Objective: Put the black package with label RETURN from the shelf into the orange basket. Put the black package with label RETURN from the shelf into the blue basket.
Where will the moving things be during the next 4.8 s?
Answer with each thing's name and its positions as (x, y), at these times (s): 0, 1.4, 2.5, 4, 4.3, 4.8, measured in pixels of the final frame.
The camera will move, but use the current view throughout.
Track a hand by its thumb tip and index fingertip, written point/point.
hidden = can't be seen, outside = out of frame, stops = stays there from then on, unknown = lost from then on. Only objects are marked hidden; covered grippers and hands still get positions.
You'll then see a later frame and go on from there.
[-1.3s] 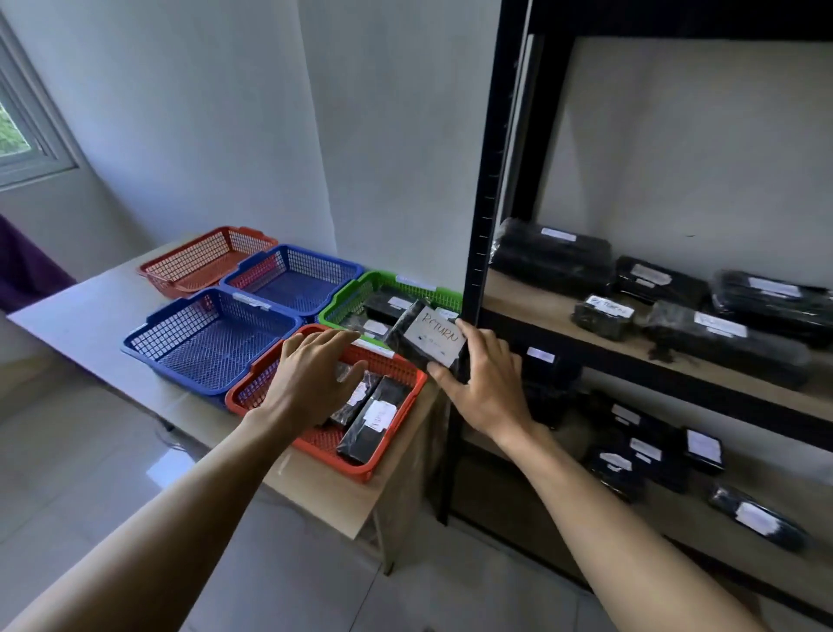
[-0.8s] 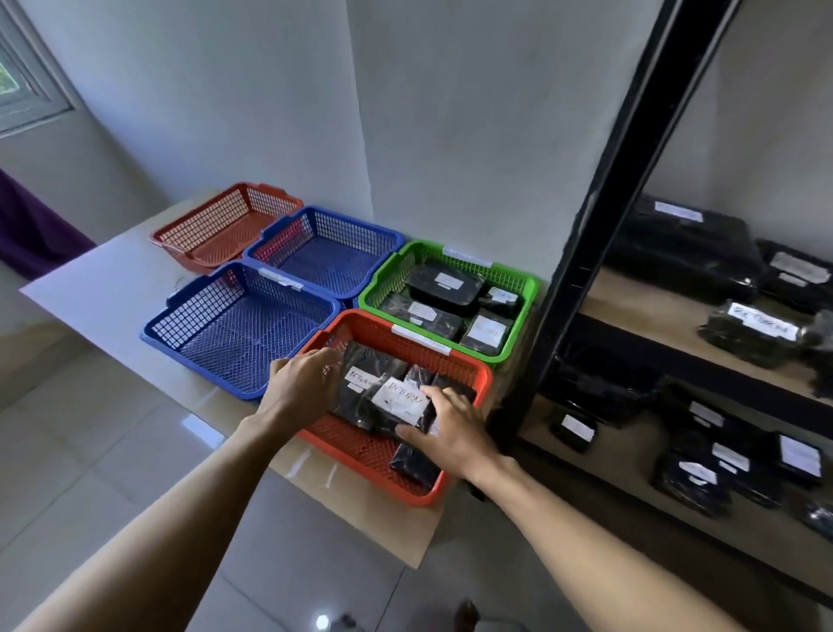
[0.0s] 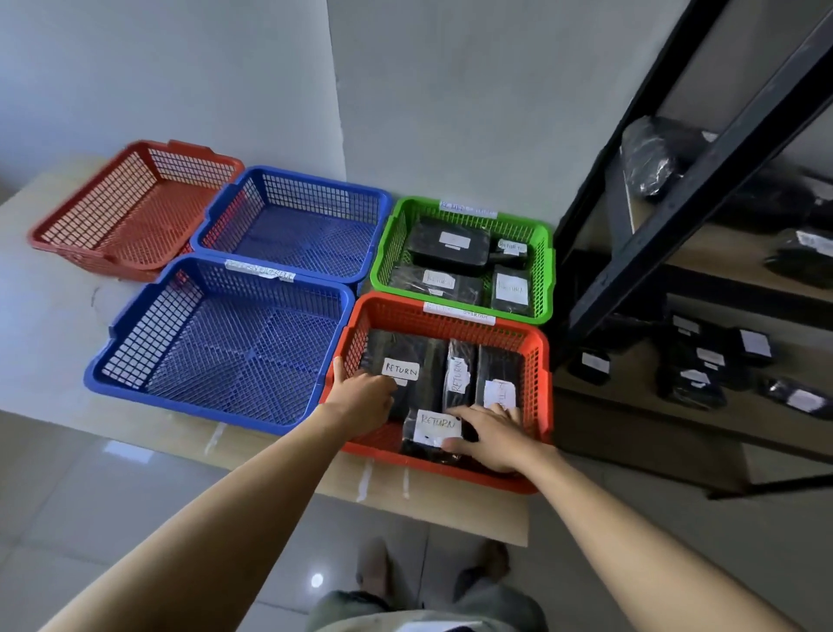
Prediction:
tiny black RETURN package: (804, 258) (804, 258) (804, 258) (826, 264) outside (783, 306)
left hand: (386, 396)/(390, 398) (369, 388)/(383, 371) (521, 359)/(520, 331) (797, 298)/(782, 252) (808, 299)/(798, 254) (732, 333)/(718, 291)
right hand: (439, 439)/(446, 406) (422, 424)/(424, 407) (562, 376)/(562, 336) (827, 292)/outside (823, 301)/outside (781, 334)/(790, 273)

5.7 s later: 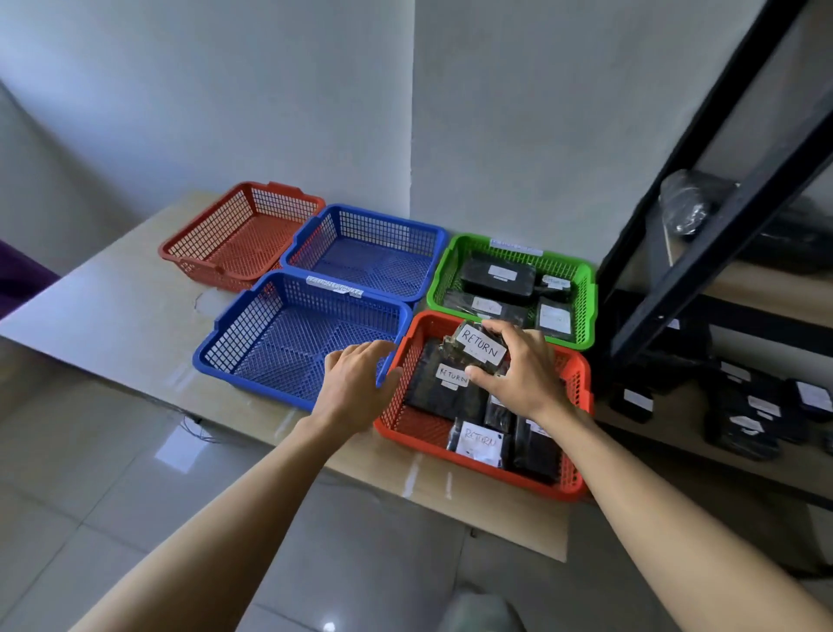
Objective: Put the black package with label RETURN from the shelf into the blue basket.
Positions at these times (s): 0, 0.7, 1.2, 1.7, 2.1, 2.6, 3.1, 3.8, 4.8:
tiny black RETURN package: (476, 348) (377, 306) (366, 338) (369, 336) (374, 342) stops
left hand: (400, 365)/(394, 341) (343, 313)/(340, 299) (331, 325)/(332, 316) (343, 319)/(346, 310) (386, 323)/(387, 308) (510, 351)/(507, 322) (672, 421)/(665, 380) outside outside
right hand: (467, 368)/(482, 324) (372, 325)/(384, 287) (373, 350)/(373, 318) (362, 349)/(370, 311) (420, 338)/(427, 306) (542, 363)/(545, 322) (720, 412)/(726, 361) outside outside

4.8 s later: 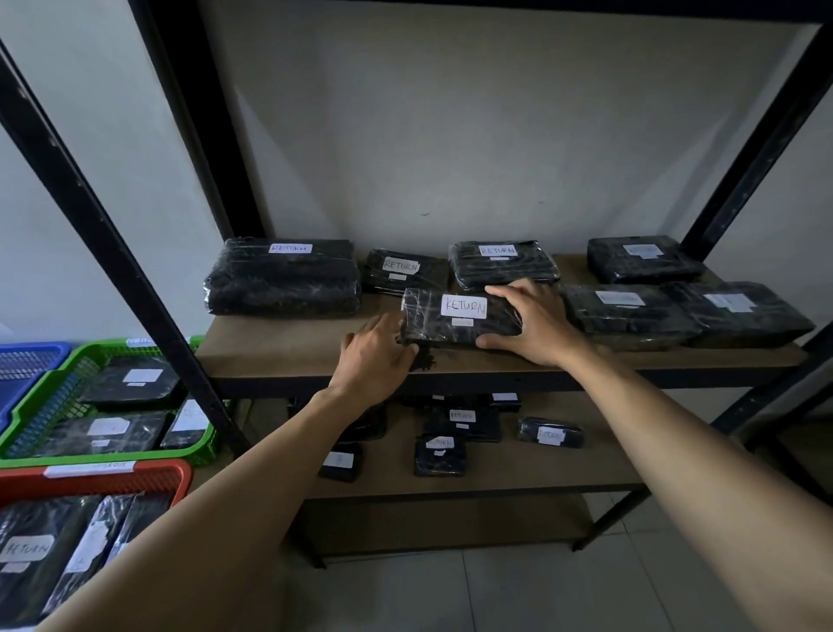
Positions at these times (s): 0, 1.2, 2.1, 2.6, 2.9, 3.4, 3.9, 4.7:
long black RETURN package: (462, 318) (222, 456) outside outside outside outside outside outside
left hand: (414, 341)/(403, 315) (72, 601)/(83, 539) outside outside outside outside outside outside
right hand: (476, 341)/(488, 288) (197, 554)/(259, 442) outside outside outside outside outside outside

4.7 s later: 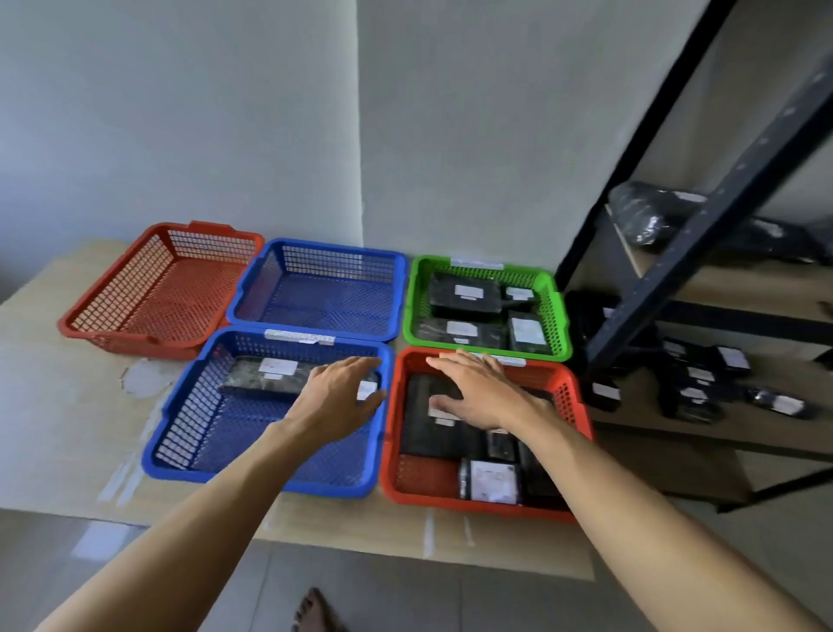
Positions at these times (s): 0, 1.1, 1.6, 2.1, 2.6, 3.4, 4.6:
flat medium black RETURN package: (761, 237) (761, 237) (761, 237) (761, 237) (761, 237) (776, 219) (774, 354)
left hand: (385, 388)/(379, 355) (788, 318)/(767, 287) (740, 265)/(726, 221) (724, 271)/(703, 235) (748, 250)/(722, 218) (792, 270)/(775, 234) (716, 410)/(700, 382)
right hand: (428, 394)/(428, 352) (831, 298)/(819, 276) (753, 230)/(753, 206) (738, 248)/(735, 215) (746, 229)/(735, 206) (792, 252)/(808, 190) (778, 408)/(767, 321)

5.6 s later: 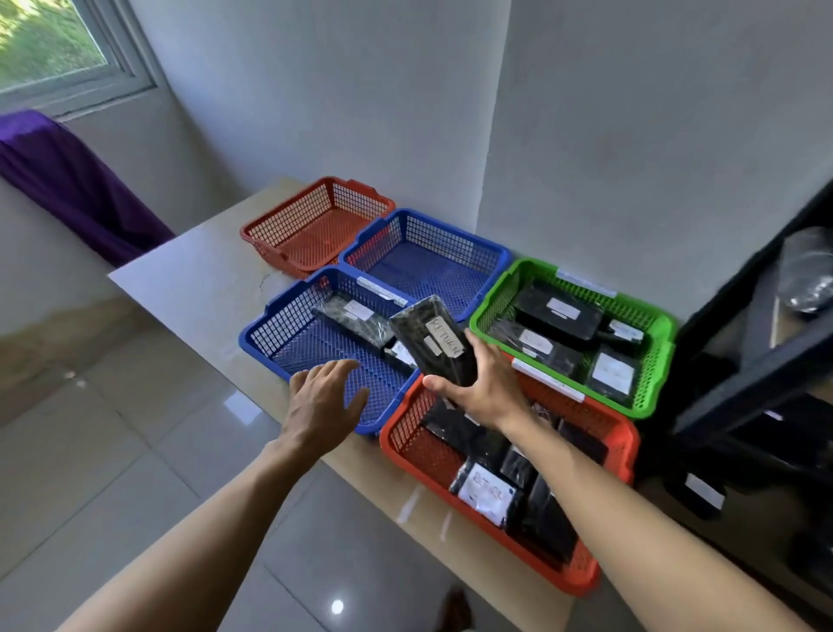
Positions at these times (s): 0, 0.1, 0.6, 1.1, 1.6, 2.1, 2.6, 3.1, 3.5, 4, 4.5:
flat medium black RETURN package: (435, 340) (406, 334) (330, 336) (323, 350) (323, 349) (326, 352) (320, 344) stops
left hand: (369, 385)/(357, 359) (351, 373)/(340, 349) (279, 316)/(284, 299) (278, 306)/(286, 294) (283, 311)/(292, 302) (294, 322)/(302, 311) (345, 339)/(356, 320) (524, 441)/(537, 398) outside outside outside
right hand: (425, 377)/(468, 330) (394, 367)/(439, 321) (305, 353)/(345, 318) (287, 359)/(330, 333) (301, 360)/(322, 325) (302, 358)/(331, 325) (366, 366)/(395, 335) (538, 462)/(567, 405) outside outside outside

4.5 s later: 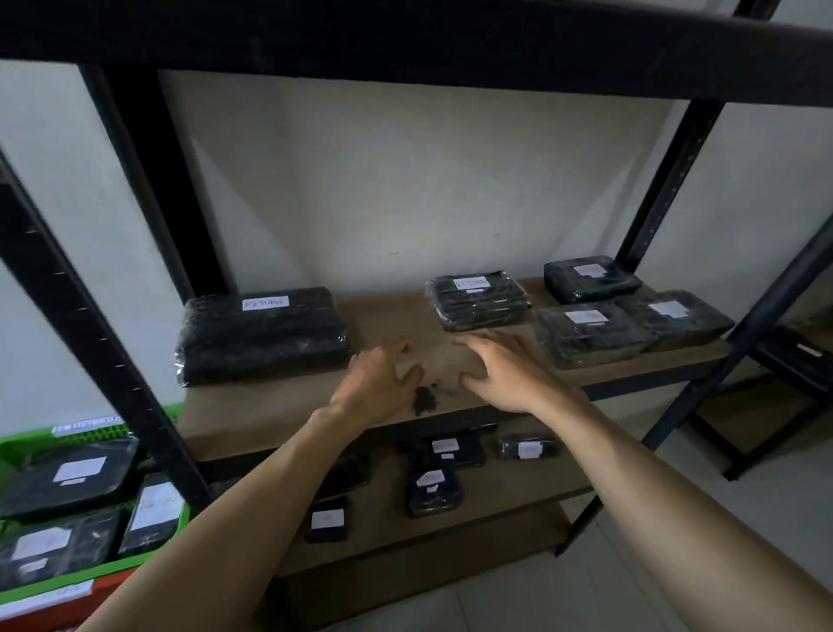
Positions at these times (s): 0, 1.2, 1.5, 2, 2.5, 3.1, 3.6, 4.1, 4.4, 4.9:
thick black RETURN package: (478, 298) (465, 295) (436, 302) (373, 387) outside outside outside outside outside outside
left hand: (421, 365)/(414, 345) (438, 320)/(429, 305) (419, 320)/(401, 307) (305, 476)/(292, 447) outside outside outside outside outside outside
right hand: (455, 373)/(449, 332) (493, 333)/(478, 253) (462, 335)/(447, 262) (415, 451)/(395, 334) outside/(55, 631) outside outside outside outside outside

